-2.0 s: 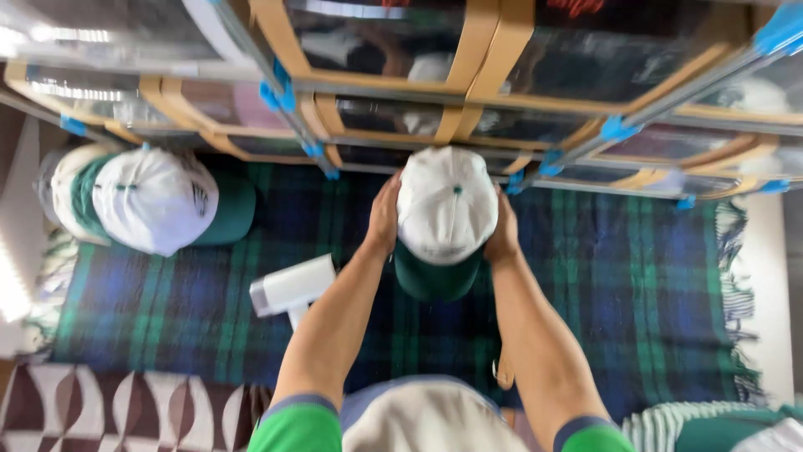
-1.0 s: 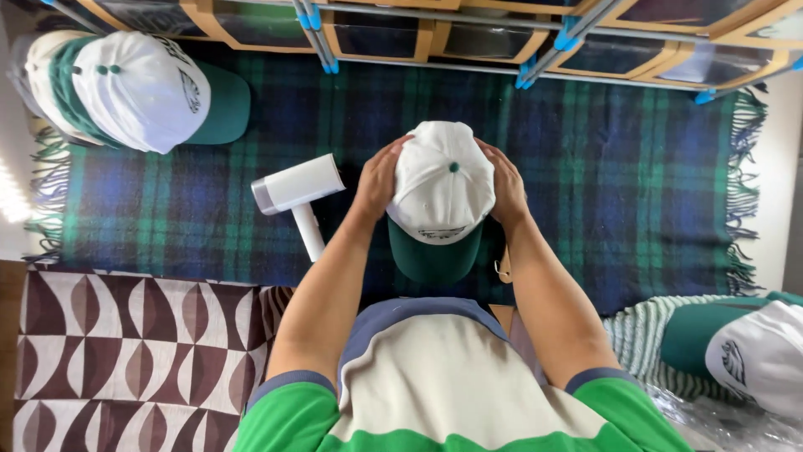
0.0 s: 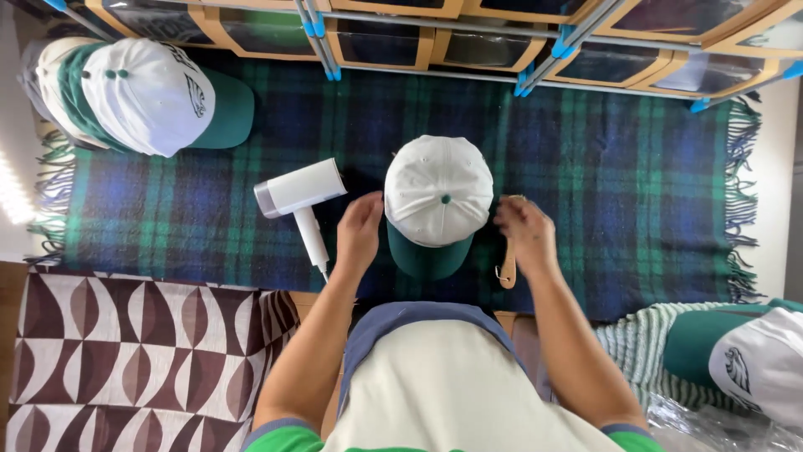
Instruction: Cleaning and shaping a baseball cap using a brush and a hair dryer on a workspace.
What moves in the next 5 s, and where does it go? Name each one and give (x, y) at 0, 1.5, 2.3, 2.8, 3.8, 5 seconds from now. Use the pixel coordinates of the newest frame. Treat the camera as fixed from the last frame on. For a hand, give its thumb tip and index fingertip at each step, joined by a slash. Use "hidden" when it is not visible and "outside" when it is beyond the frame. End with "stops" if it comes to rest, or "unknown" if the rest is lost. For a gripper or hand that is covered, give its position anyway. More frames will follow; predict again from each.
wooden brush: (511, 245) (516, 230) (500, 147) (508, 146) (467, 165) (508, 132)
left hand: (376, 203)/(378, 194) (430, 206)/(416, 171) (418, 194)/(413, 160) (418, 197)/(411, 163) (419, 175)/(405, 151) (416, 180)/(411, 153)
right hand: (502, 208)/(501, 204) (503, 257)/(525, 251) (511, 181)/(514, 156) (506, 201)/(511, 175) (484, 218)/(480, 195) (516, 184)/(516, 168)

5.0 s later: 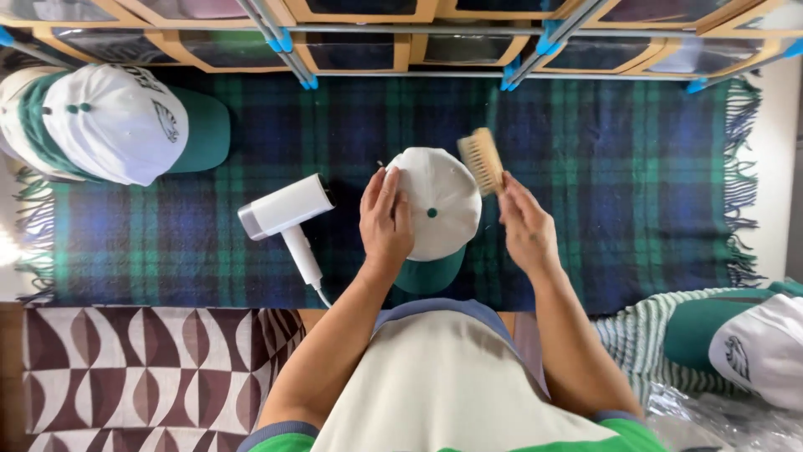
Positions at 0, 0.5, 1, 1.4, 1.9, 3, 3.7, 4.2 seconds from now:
wooden brush: (487, 169) (480, 188) (500, 216) (496, 219) (458, 232) (462, 201) (460, 209) (493, 203)
left hand: (401, 198)/(393, 171) (397, 194)/(392, 169) (399, 195)/(390, 170) (380, 241)/(386, 240) (382, 252)/(391, 265) (408, 181)/(402, 155) stops
right hand: (504, 198)/(504, 180) (489, 218)/(493, 194) (506, 241)/(509, 223) (497, 239)/(496, 241) (464, 257)/(473, 241) (472, 230)/(477, 220) (470, 236)/(476, 227) (502, 219)/(488, 228)

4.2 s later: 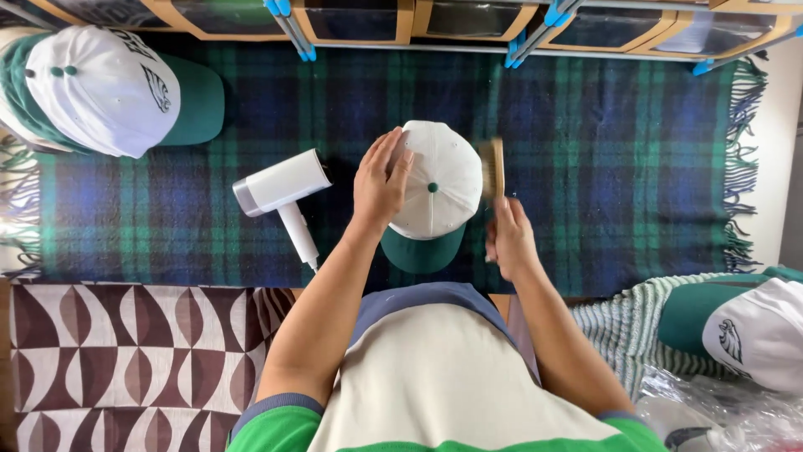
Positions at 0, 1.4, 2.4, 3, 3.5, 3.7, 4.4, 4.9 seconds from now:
wooden brush: (496, 182) (465, 220) (506, 146) (429, 173) (407, 115) (411, 113) (366, 182) (352, 203)
left hand: (409, 152)/(400, 128) (411, 152)/(400, 128) (367, 150)/(368, 145) (406, 187)/(406, 166) (396, 112)/(396, 120) (402, 122)/(397, 111) (357, 199)/(348, 175) (344, 217)/(340, 202)
right hand: (504, 198)/(489, 208) (474, 240)/(470, 230) (512, 169)/(510, 173) (471, 176)/(472, 165) (471, 182)/(477, 171) (475, 179)/(477, 170) (450, 137)/(449, 124) (455, 134)/(450, 125)

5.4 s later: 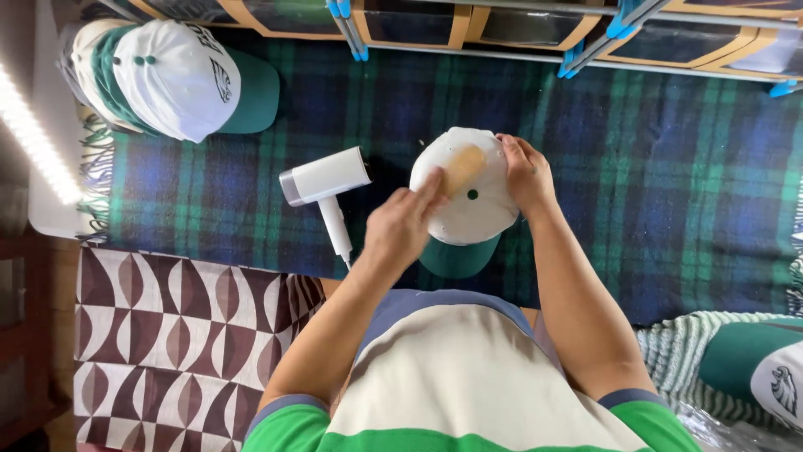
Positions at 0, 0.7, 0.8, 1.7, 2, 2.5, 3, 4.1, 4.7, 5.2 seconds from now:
wooden brush: (454, 173) (458, 180) (461, 151) (498, 138) (391, 199) (397, 220) (431, 171) (433, 122) (487, 202) (403, 224)
left hand: (439, 201)/(435, 171) (438, 189)/(442, 167) (446, 162)/(441, 154) (471, 162)/(483, 129) (388, 215)/(376, 190) (396, 228)/(390, 214) (421, 197)/(423, 174) (417, 129)/(423, 109) (459, 232)/(469, 200) (410, 243)/(389, 218)
right hand: (509, 136)/(494, 138) (515, 146)/(499, 146) (519, 149)/(503, 147) (521, 155)/(512, 158) (516, 150)/(506, 141) (515, 145)/(508, 136) (513, 152)/(505, 142) (521, 154)/(506, 149) (518, 163)/(513, 151) (519, 164)/(513, 151)

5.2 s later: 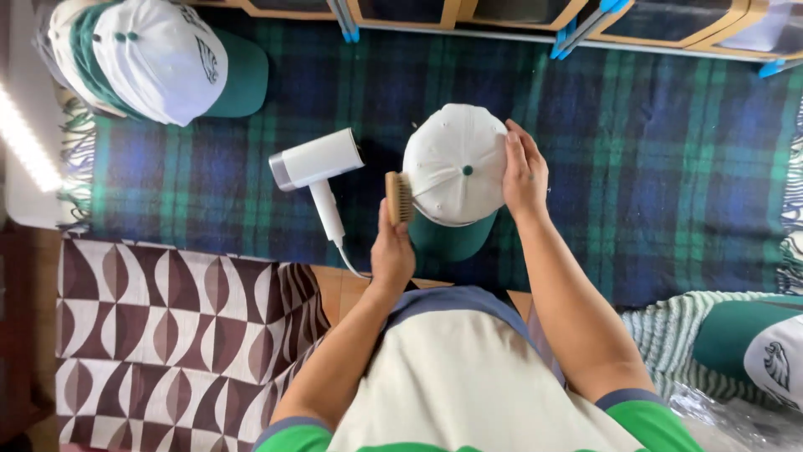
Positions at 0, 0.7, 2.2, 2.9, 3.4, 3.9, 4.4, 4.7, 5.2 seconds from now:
wooden brush: (397, 205) (468, 206) (435, 243) (510, 243) (549, 228) (502, 244) (503, 238) (556, 223) (528, 196)
left hand: (404, 224)/(382, 198) (399, 232)/(387, 219) (363, 223)/(407, 224) (395, 222)/(414, 223) (411, 223)/(416, 226) stops
right hand: (514, 135)/(508, 125) (475, 237)/(486, 232) (451, 264)/(467, 266) (518, 266)/(531, 256) (557, 249)/(569, 239) (526, 252)/(537, 260) (524, 248)/(532, 254) (557, 245)/(569, 251) (526, 226)/(540, 238)

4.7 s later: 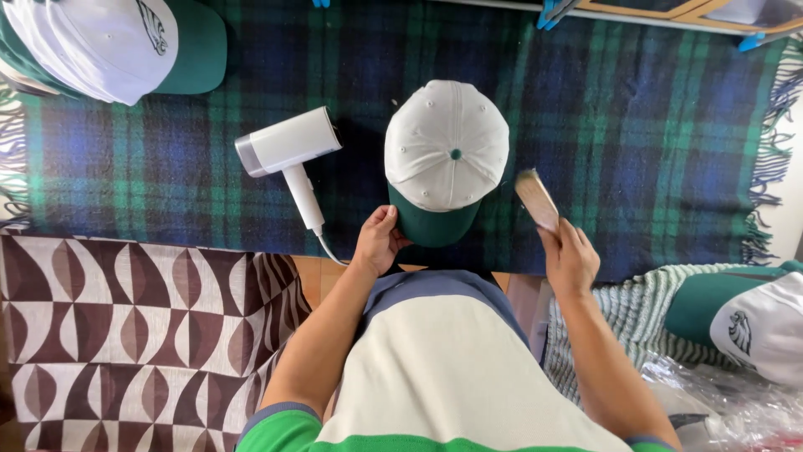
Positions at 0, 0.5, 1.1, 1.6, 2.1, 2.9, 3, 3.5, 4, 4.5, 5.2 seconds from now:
wooden brush: (541, 207) (514, 181) (525, 211) (500, 222) (536, 133) (488, 137) (515, 124) (514, 179) (535, 177) (436, 252) (471, 231)
left hand: (394, 209)/(398, 213) (394, 210)/(400, 214) (392, 209)/(398, 214) (393, 210)/(397, 214) (391, 209)/(398, 211) (432, 81)/(438, 89) (423, 78)/(429, 86) (418, 84)/(432, 86) (367, 154)/(375, 149) (381, 209)/(394, 216) (395, 212)/(397, 212)
right hand: (541, 230)/(553, 235) (512, 212)/(526, 224) (517, 235)/(518, 248) (507, 239)/(519, 234) (537, 159)/(551, 179) (493, 170)/(499, 160) (517, 149)/(517, 154) (514, 206)/(492, 216) (530, 205)/(528, 214) (455, 270)/(469, 261) (480, 243)/(494, 242)

